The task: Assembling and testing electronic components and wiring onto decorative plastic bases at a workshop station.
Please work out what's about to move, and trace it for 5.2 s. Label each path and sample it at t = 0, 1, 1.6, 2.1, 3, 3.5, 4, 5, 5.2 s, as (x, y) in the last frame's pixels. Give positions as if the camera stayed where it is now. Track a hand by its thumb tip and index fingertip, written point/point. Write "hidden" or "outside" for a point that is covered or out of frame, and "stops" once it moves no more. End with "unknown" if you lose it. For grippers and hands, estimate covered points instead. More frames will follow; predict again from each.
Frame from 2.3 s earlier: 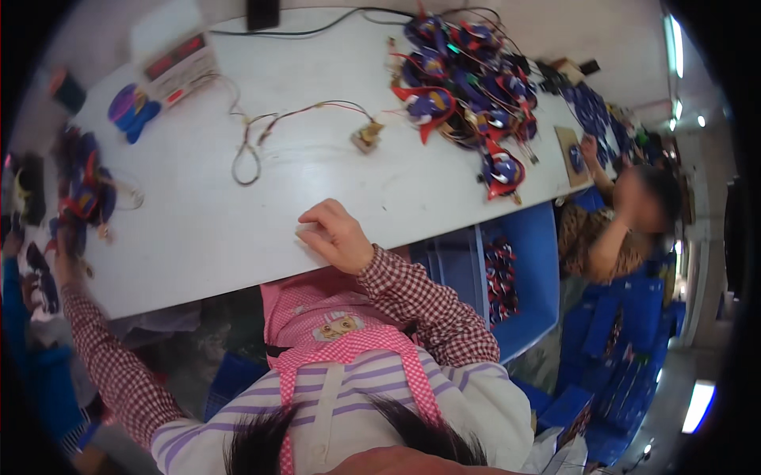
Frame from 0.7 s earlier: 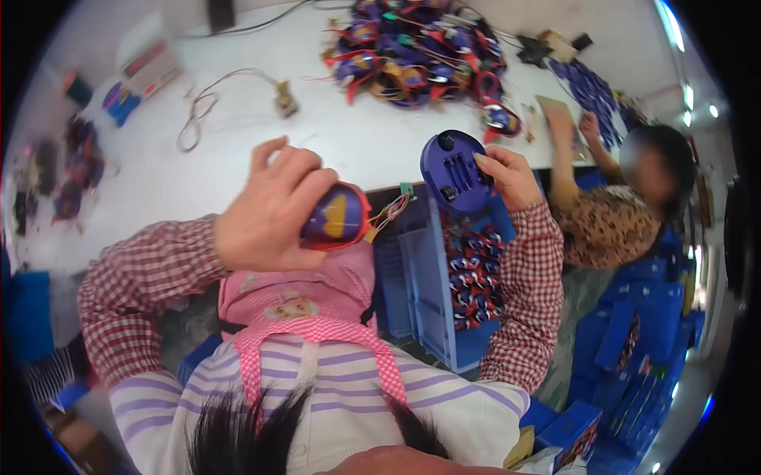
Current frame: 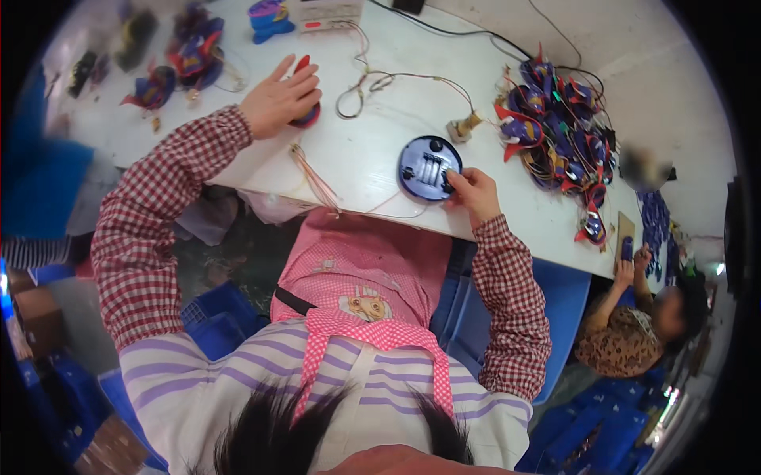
wire harness with small circuit boards: (314, 178) (289, 173) (289, 173) (311, 195) (319, 202) (315, 199) (311, 197) (304, 194) (300, 193)
wired test probe with cylindrical handle: (461, 128) (446, 161) (436, 170) stops
left hand: (291, 112)/(319, 94) (406, 154)/(403, 146) (405, 152)/(405, 139) (280, 168)/(296, 150) (288, 171)/(302, 157) (323, 249)/(326, 250) (301, 235)/(299, 223) (307, 234)/(313, 223) (309, 231)/(315, 222)
right hand: (453, 176)/(453, 183) (437, 161)/(448, 153) (427, 172)/(434, 164) (435, 220)/(447, 203) (331, 254)/(328, 239) (332, 261)/(334, 232) unknown

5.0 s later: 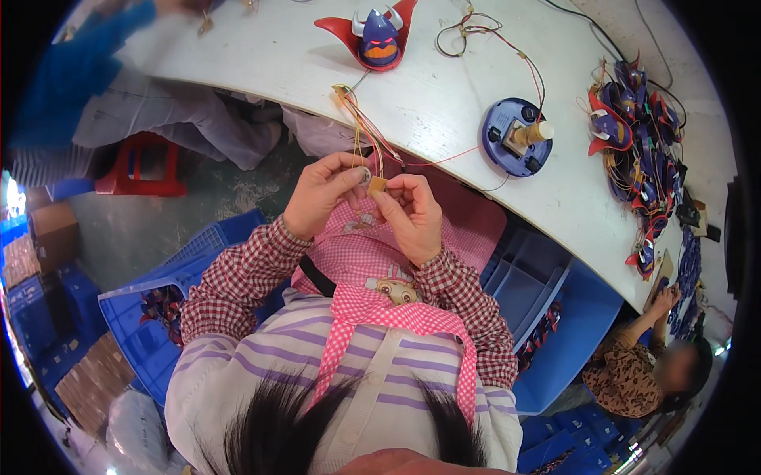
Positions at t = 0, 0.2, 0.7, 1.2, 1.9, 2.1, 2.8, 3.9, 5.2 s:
purple horned toy head with red collar: (379, 40) (379, 40) (379, 40) (379, 40) (379, 40) (379, 40) (379, 40) (393, 31) (248, 13)
round purple plastic base: (516, 137) (516, 137) (516, 137) (516, 137) (516, 137) (516, 137) (518, 143) (519, 142) (280, 32)
wire harness with small circuit boards: (363, 128) (358, 126) (357, 124) (353, 125) (356, 122) (355, 121) (354, 118) (350, 100) hidden
wired test probe with cylindrical handle: (528, 134) (528, 134) (528, 134) (528, 134) (528, 134) (528, 134) (531, 136) (565, 110) (565, 110)
left hand: (358, 176)/(367, 164) (361, 172)/(370, 163) (370, 174)/(369, 166) (370, 176)/(368, 166) (375, 172)/(373, 162) (374, 175)/(374, 162) (514, 178)/(514, 104) (398, 57)/(368, 23) (313, 43)/(305, 20)
right hand: (380, 201)/(387, 183) (376, 196)/(383, 181) (373, 194)/(381, 179) (381, 193)/(381, 181) (386, 190)/(386, 181) (384, 191)/(385, 181) (516, 141)/(528, 122) (341, 115)/(353, 94) (408, 70)/(419, 36)

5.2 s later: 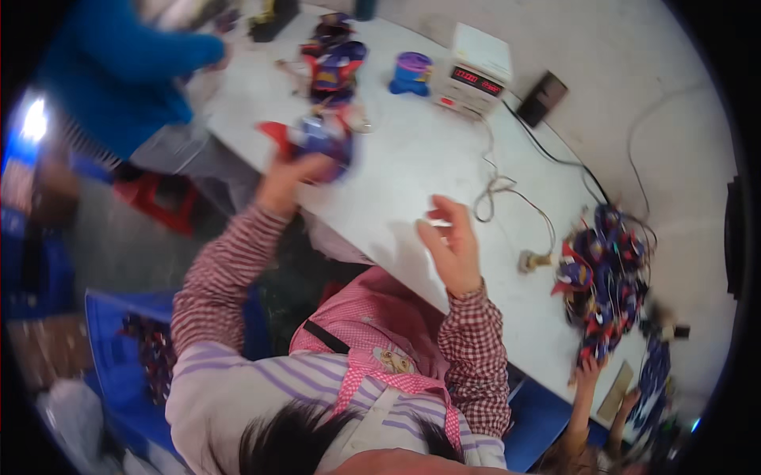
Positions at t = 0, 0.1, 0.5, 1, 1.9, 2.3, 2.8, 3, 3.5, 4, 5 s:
purple horned toy head with red collar: (312, 139) (256, 119) (284, 73) (282, 74) (282, 74) (282, 74) (282, 74) (282, 74) (282, 74) hidden hidden
round purple plastic base: (328, 158) (264, 132) (275, 83) hidden hidden hidden hidden hidden hidden hidden hidden
wired test probe with cylindrical handle: (533, 261) (533, 261) (533, 261) (533, 261) (533, 261) (533, 261) (533, 261) (533, 261) (533, 261) (533, 261) (504, 269)
purple horned toy head with red collar: hidden hidden hidden hidden (633, 245) (638, 229) (681, 208) (693, 192) (471, 202) (415, 177) (416, 184)
round purple plastic base: hidden hidden hidden hidden hidden (640, 233) (715, 277) (712, 278) (521, 294) (483, 262) (485, 267)
wire harness with small circuit boards: hidden hidden hidden hidden hidden hidden (685, 244) (689, 249) (430, 258) (405, 233) (405, 233)
left hand: (353, 180)/(347, 150) (261, 124)/(259, 115) (265, 107)/(264, 98) (320, 151)/(324, 135) (620, 249)/(640, 232) (619, 230)/(640, 215) (687, 196)/(711, 186) (659, 169)/(679, 147) (436, 170)/(488, 176) (405, 169)/(427, 171) (475, 241)/(474, 233)
right hand: (419, 227)/(432, 200) (403, 236)/(408, 219) (448, 289)/(452, 282) (591, 360)/(593, 356) (632, 257)/(629, 259) (648, 239)/(643, 243) (712, 291)/(708, 290) (717, 305)/(713, 302) (539, 311)/(535, 312) (499, 277)/(491, 284) (495, 267)/(510, 258)

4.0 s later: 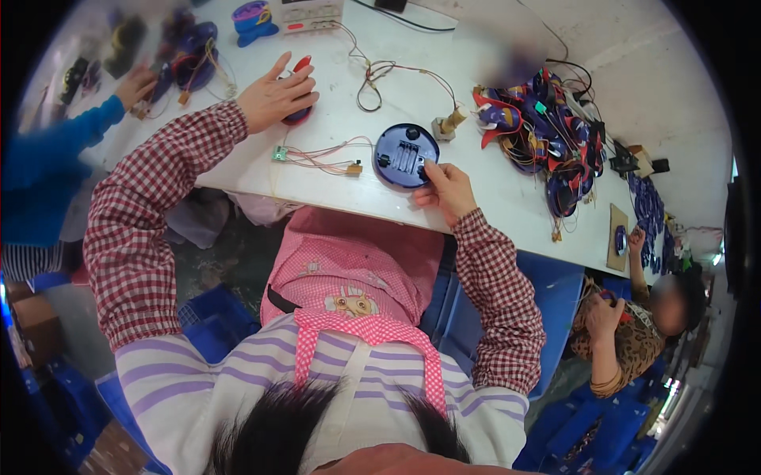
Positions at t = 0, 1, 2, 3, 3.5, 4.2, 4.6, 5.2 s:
wired test probe with cylindrical handle: (446, 126) (425, 150) (414, 153) stops
wire harness with small circuit boards: (314, 160) (314, 160) (290, 161) (304, 173) (313, 176) stops
left hand: (288, 101)/(309, 92) (389, 138)/(386, 131) (354, 173)/(358, 165) (318, 212)/(319, 205) (269, 161)/(266, 144) (283, 160)/(282, 153) stops
right hand: (430, 164)/(428, 175) (416, 152)/(427, 137) (425, 170)/(441, 153) (335, 205)/(328, 196) (344, 202)/(337, 198) unknown

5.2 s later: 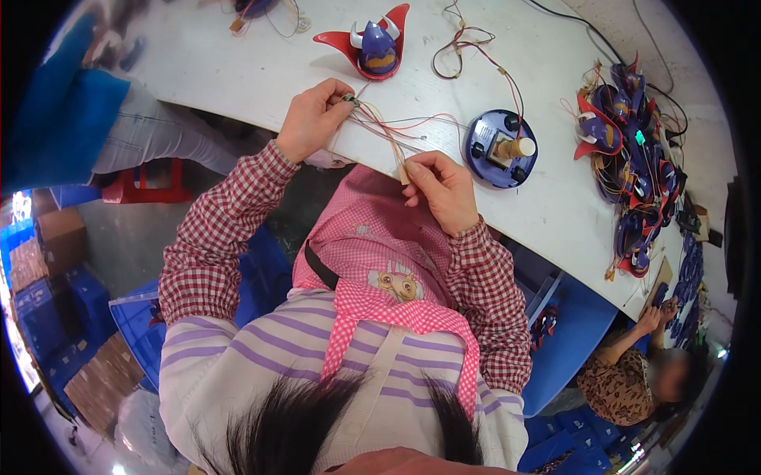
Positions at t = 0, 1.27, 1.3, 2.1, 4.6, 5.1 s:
left hand: (350, 108)/(351, 97) (335, 182)/(324, 161) (340, 183)/(330, 162) (392, 175)/(397, 186) (348, 109)/(348, 95) (353, 103)/(351, 96)

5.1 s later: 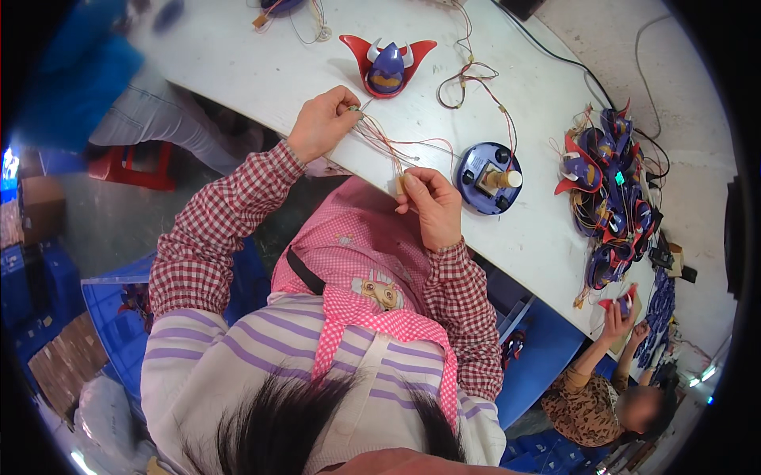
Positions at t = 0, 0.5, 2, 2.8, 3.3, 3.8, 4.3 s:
wire harness with small circuit boards: (380, 139) (385, 138) (391, 142) (397, 126) stops
left hand: (357, 118)/(356, 110) (364, 117)/(364, 109) (370, 122)/(376, 112) (466, 208)/(486, 148) (479, 209)/(496, 148) stops

